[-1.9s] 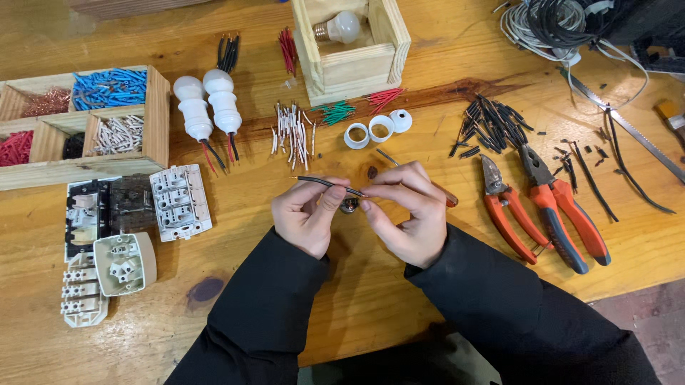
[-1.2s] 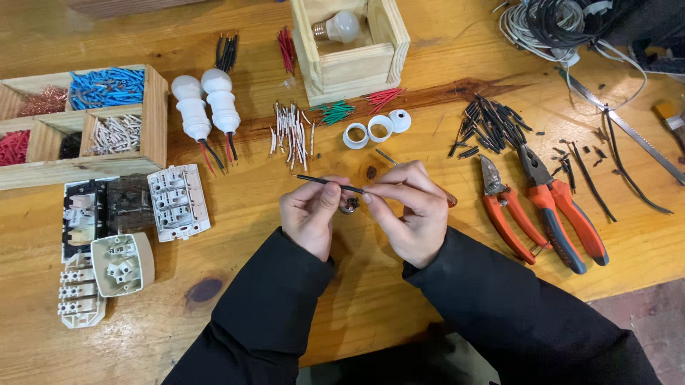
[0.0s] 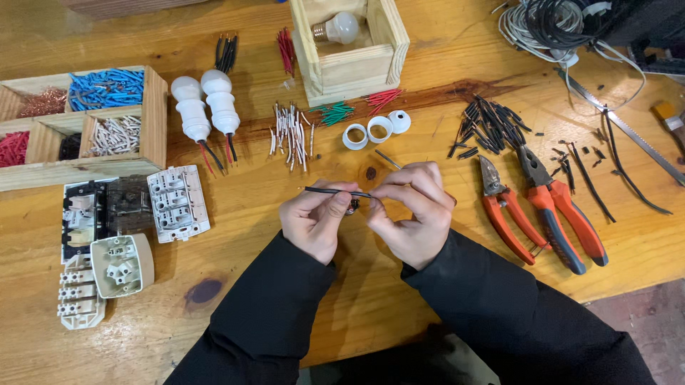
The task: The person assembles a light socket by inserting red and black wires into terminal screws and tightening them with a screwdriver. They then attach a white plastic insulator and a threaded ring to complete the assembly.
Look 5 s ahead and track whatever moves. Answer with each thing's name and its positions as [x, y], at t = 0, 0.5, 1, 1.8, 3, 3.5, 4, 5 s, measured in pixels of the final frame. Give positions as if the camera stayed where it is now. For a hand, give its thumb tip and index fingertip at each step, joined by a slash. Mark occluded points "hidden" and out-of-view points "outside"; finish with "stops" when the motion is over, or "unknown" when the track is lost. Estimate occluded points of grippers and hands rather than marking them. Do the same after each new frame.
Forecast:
short black wire: [338, 191] [331, 188] [331, 188] [329, 186] [326, 192] stops
left hand: [348, 192]/[355, 187] [343, 190]/[351, 188] [341, 189]/[348, 186] [339, 188]/[343, 183] [356, 196]/[356, 189] [360, 199]/[356, 192] [354, 195]/[352, 188] [361, 197]/[355, 187]

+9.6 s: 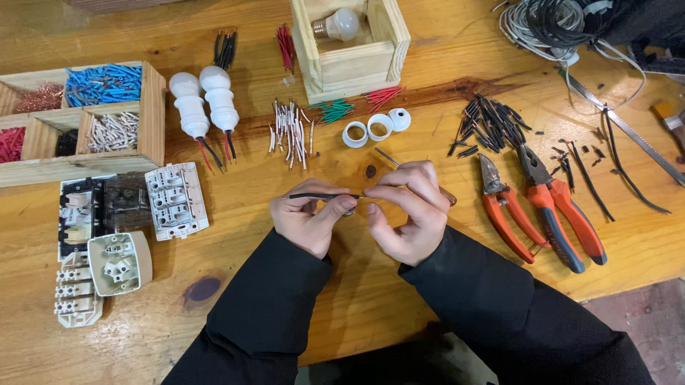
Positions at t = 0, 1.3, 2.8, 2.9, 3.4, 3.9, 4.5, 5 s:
short black wire: [323, 196] [327, 188] [330, 187] [330, 187] [341, 178] [358, 190] [354, 185] [345, 179]
left hand: [360, 198]/[345, 193] [349, 189]/[346, 185] [351, 191]/[353, 185] [351, 189]/[354, 183] [323, 178]/[335, 173] [339, 183]/[345, 177] [343, 181]/[354, 183] [320, 174]/[331, 169]
right hand: [369, 199]/[366, 196] [366, 188]/[364, 194] [360, 191]/[362, 188] [360, 190]/[364, 189] [369, 183]/[373, 182] [356, 193]/[360, 185] [365, 181]/[367, 180] [356, 190]/[363, 180]

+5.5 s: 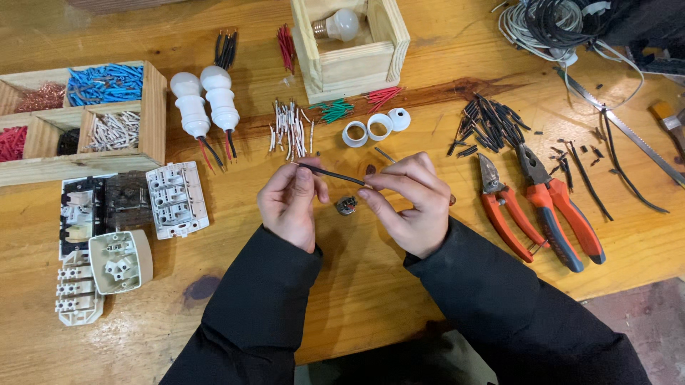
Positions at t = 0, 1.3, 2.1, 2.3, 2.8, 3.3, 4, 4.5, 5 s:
short black wire: [332, 174] [328, 175] [325, 173] [340, 181] [369, 165] [380, 164] [390, 174] stops
left hand: [305, 168]/[316, 162] [333, 179]/[343, 177] [333, 178]/[343, 177] [352, 183]/[353, 175] [339, 196]/[343, 175] [352, 223]/[349, 197] [360, 209]/[361, 182] stops
right hand: [358, 186]/[363, 181] [360, 190]/[360, 194] [365, 191]/[364, 184] [364, 187]/[358, 182] [376, 170]/[367, 165] [366, 186]/[368, 184] [374, 186]/[367, 178] [376, 183]/[370, 180] [375, 187]/[370, 184]

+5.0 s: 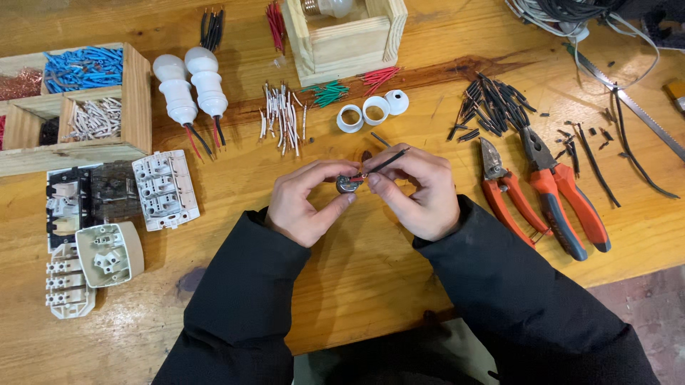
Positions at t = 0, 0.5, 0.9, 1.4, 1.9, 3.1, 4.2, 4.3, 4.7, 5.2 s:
short black wire: [383, 164] [381, 166] [385, 160] [375, 150] [368, 144] [321, 131] [328, 137] [328, 137] [327, 139] [339, 151]
socket core with red wire: [347, 184] [347, 184] [348, 183] [353, 184] [356, 182] [335, 171] [330, 173] [330, 172] [328, 173] [332, 180]
orange-handled screwdriver: [381, 140] [381, 140] [381, 140] [381, 140] [381, 140] [423, 173] [412, 169] stops
left hand: [356, 194]/[358, 171] [356, 193]/[358, 170] [356, 194]/[359, 167] [363, 196]/[359, 157] [357, 193]/[344, 170] [340, 179]/[339, 139] [339, 183]/[343, 149] [340, 183]/[344, 149] [335, 180]/[345, 151] [343, 186]/[356, 160]
right hand: [370, 174]/[365, 171] [367, 174]/[366, 172] [369, 173]/[367, 171] [367, 172]/[367, 172] [365, 175]/[366, 163] [426, 182]/[427, 165] [427, 172]/[423, 151] [433, 160]/[424, 150] [416, 169]/[420, 162] [418, 173]/[421, 165]

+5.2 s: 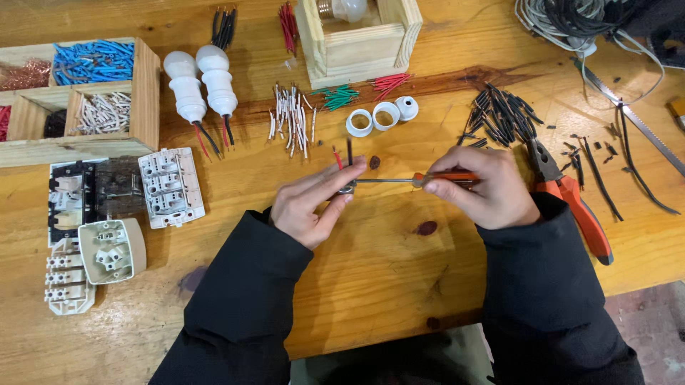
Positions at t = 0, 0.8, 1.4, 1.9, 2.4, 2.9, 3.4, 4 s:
right hand: [427, 181]/[430, 173] [414, 203]/[426, 172] [418, 193]/[429, 180] [416, 195]/[424, 181] [413, 199]/[420, 178] [416, 208]/[422, 177] [414, 199]/[416, 178] [412, 200]/[413, 177]

